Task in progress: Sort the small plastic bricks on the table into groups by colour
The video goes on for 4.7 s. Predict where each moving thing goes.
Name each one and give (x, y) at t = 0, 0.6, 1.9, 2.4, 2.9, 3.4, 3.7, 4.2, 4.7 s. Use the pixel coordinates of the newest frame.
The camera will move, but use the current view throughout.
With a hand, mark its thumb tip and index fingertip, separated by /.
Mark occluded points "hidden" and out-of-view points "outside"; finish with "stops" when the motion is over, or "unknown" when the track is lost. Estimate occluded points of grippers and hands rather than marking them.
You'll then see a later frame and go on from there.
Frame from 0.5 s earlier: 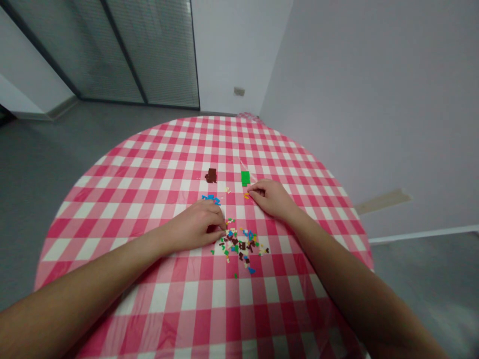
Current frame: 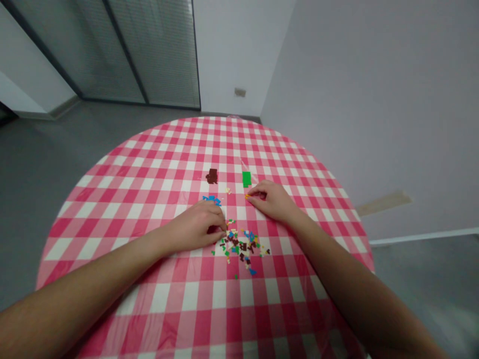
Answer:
right hand: (250, 198)/(246, 197) (250, 194)/(247, 197) (250, 193)/(246, 196) (250, 195)/(245, 196) (250, 195)/(245, 197) (256, 184)/(251, 183) (252, 193)/(246, 194) stops

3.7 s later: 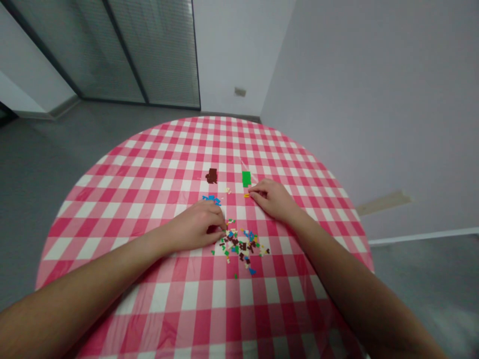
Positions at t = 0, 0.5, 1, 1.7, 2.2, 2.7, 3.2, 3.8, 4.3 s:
left hand: (226, 232)/(226, 235) (226, 232)/(225, 235) (226, 232)/(226, 235) (217, 215)/(223, 217) (217, 217)/(223, 221) stops
right hand: (251, 193)/(246, 194) (252, 193)/(246, 196) (251, 193)/(243, 195) (232, 223)/(231, 221) (250, 192)/(244, 194) (257, 188)/(255, 195) (253, 188)/(250, 191) stops

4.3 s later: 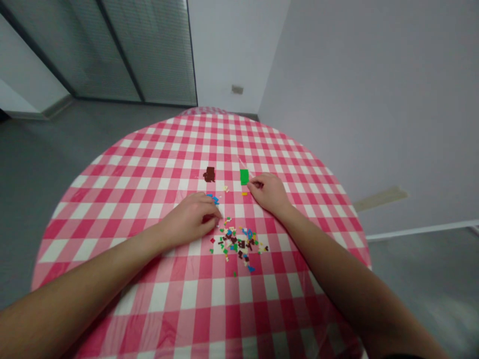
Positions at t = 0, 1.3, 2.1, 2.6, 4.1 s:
tiny green brick: hidden hidden (226, 213) (252, 184) (248, 184)
left hand: (215, 217)/(221, 223) (225, 217)/(229, 221) (220, 215)/(225, 217) (220, 213)/(224, 215) (224, 226)/(228, 230)
right hand: (249, 183)/(249, 188) (228, 223)/(227, 226) (228, 216)/(225, 217) (253, 185)/(252, 189) (251, 185)/(249, 188)

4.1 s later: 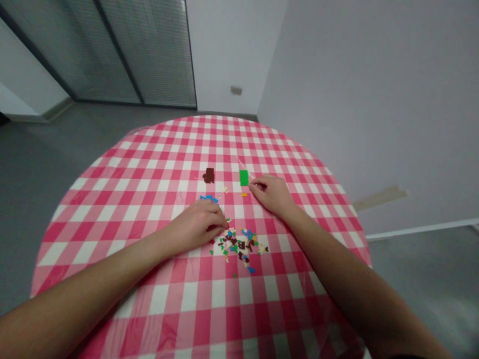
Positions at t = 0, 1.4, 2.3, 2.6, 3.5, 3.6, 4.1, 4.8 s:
left hand: (224, 227)/(228, 231) (227, 208)/(222, 203) (221, 208)/(224, 209) (220, 208)/(224, 210) stops
right hand: (250, 185)/(249, 188) (228, 212)/(223, 213) (256, 185)/(252, 185) (257, 187)/(253, 188) (254, 185)/(249, 186) stops

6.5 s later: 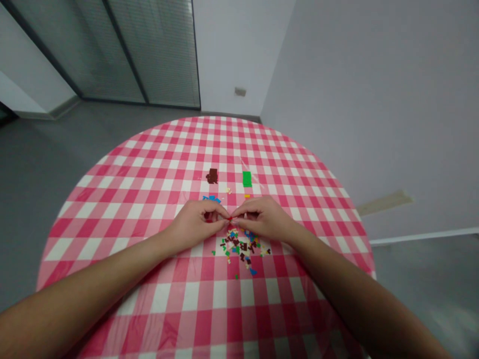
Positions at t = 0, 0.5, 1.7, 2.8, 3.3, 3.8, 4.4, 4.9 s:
small red brick: (230, 219) (229, 218) (233, 207) stops
left hand: (226, 219)/(230, 220) (230, 219)/(224, 221) (218, 220)/(221, 223) (220, 238)/(219, 246) (222, 238)/(219, 247) (222, 239)/(217, 248) (218, 240)/(221, 248) (224, 240)/(224, 248)
right hand: (233, 220)/(228, 223) (230, 220)/(225, 220) (235, 208)/(231, 209) (247, 243)/(241, 251) (245, 233)/(245, 241) (238, 207)/(236, 211) stops

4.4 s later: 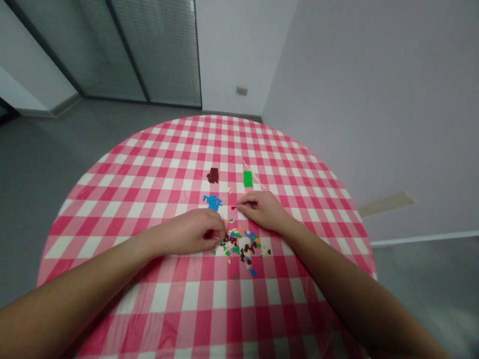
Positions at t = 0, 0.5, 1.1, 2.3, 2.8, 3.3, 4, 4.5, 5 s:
small green brick: (214, 252) (214, 252) (214, 252) (214, 252) (214, 252) (214, 252) (214, 253) (228, 223) hidden
left hand: (218, 239)/(221, 248) (224, 240)/(224, 248) (227, 209)/(228, 217) (225, 208)/(227, 216) (225, 208)/(226, 216) (223, 207)/(224, 217) (215, 256)/(216, 263) (226, 222)/(227, 226) (230, 222)/(220, 211)
right hand: (239, 206)/(236, 209) (240, 206)/(237, 208) (233, 216)/(229, 214) (259, 188)/(256, 187) (259, 186)/(252, 185) (259, 187)/(252, 184) (258, 187)/(252, 185) (255, 189)/(248, 187) (232, 219)/(225, 217)

